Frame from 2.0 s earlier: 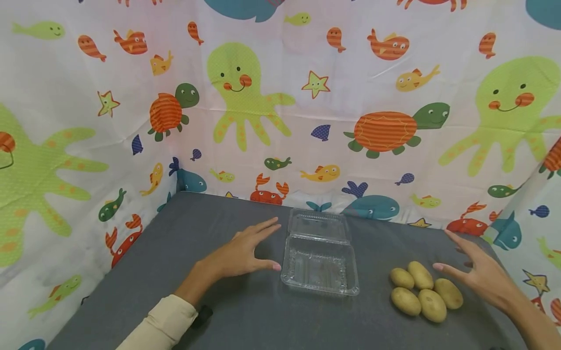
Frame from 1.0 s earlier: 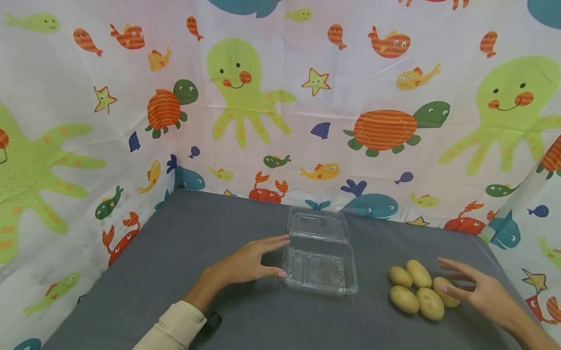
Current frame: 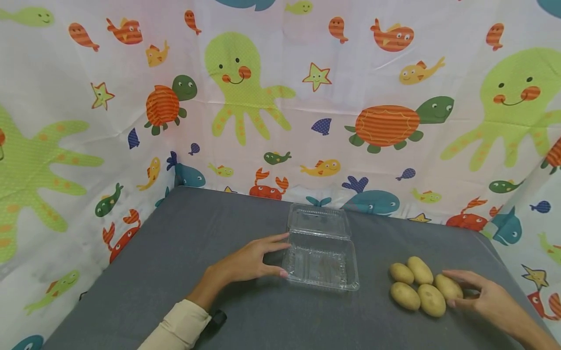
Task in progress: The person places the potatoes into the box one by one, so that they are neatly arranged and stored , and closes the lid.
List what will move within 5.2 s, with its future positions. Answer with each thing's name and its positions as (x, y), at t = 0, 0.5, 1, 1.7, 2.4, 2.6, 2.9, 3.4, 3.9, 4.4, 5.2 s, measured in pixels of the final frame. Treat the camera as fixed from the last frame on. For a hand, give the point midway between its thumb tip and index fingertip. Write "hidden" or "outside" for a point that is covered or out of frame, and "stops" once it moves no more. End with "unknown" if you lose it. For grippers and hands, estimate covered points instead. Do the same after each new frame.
yellow potato: (449, 289) (450, 289) (451, 289) (451, 279) (425, 269) (416, 267) (402, 265) (387, 262) (371, 260) (357, 260) (337, 259)
right hand: (441, 282) (442, 284) (444, 284) (446, 271) (421, 264) (412, 263) (399, 261) (384, 259) (367, 258) (355, 258) (335, 256)

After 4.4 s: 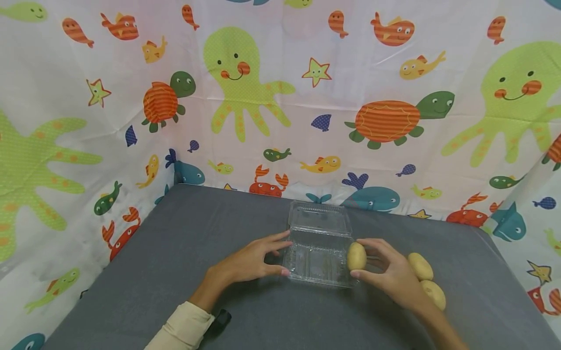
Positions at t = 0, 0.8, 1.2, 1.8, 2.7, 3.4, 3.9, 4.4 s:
yellow potato: (357, 257) (337, 256) (330, 253) (322, 252) (310, 248) (304, 247) (300, 248) (298, 250)
right hand: (355, 254) (335, 253) (328, 250) (320, 249) (309, 246) (303, 244) (300, 244) (297, 246)

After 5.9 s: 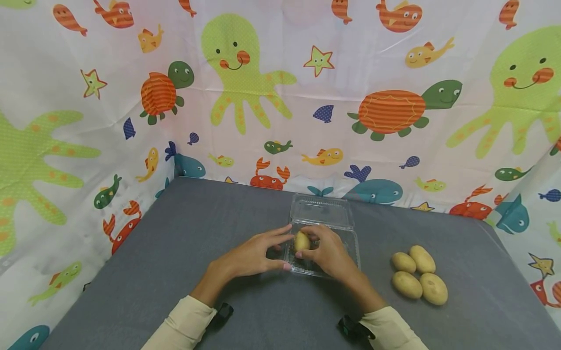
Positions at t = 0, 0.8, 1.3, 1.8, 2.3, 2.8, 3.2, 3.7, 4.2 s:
right hand: (299, 242) (303, 241) (305, 243) (307, 245) (308, 245) (312, 242) (318, 238) (330, 235) (348, 236)

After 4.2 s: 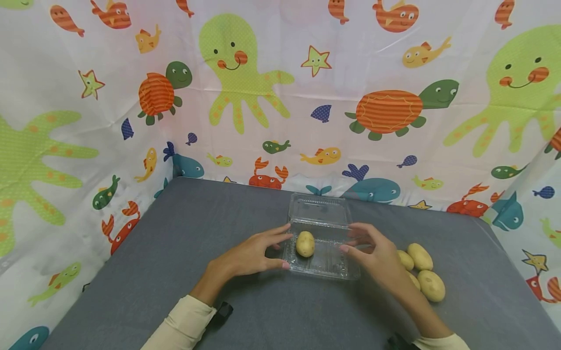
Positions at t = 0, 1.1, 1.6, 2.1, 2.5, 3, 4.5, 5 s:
right hand: (346, 235) (381, 241) (397, 245) (413, 251) (420, 256) (423, 262) (424, 280) (425, 281)

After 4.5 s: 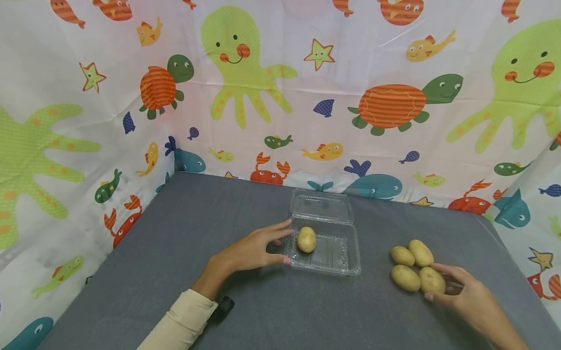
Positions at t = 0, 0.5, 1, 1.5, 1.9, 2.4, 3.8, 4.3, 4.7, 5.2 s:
yellow potato: (432, 281) (433, 281) (435, 275) (429, 264) (416, 256) (395, 249) (349, 242) (338, 242) (334, 241) (329, 241)
right hand: (425, 276) (426, 277) (430, 267) (425, 260) (412, 252) (392, 245) (349, 240) (338, 239) (333, 239) (329, 239)

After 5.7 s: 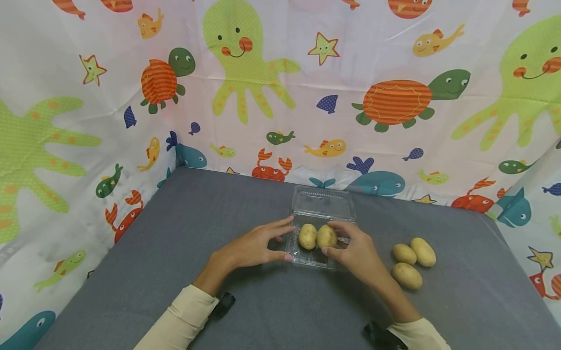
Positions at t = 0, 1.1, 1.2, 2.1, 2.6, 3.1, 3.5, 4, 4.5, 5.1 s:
right hand: (327, 235) (324, 232) (323, 232) (322, 233) (328, 230) (337, 230) (349, 230) (360, 230) (373, 232) (391, 233)

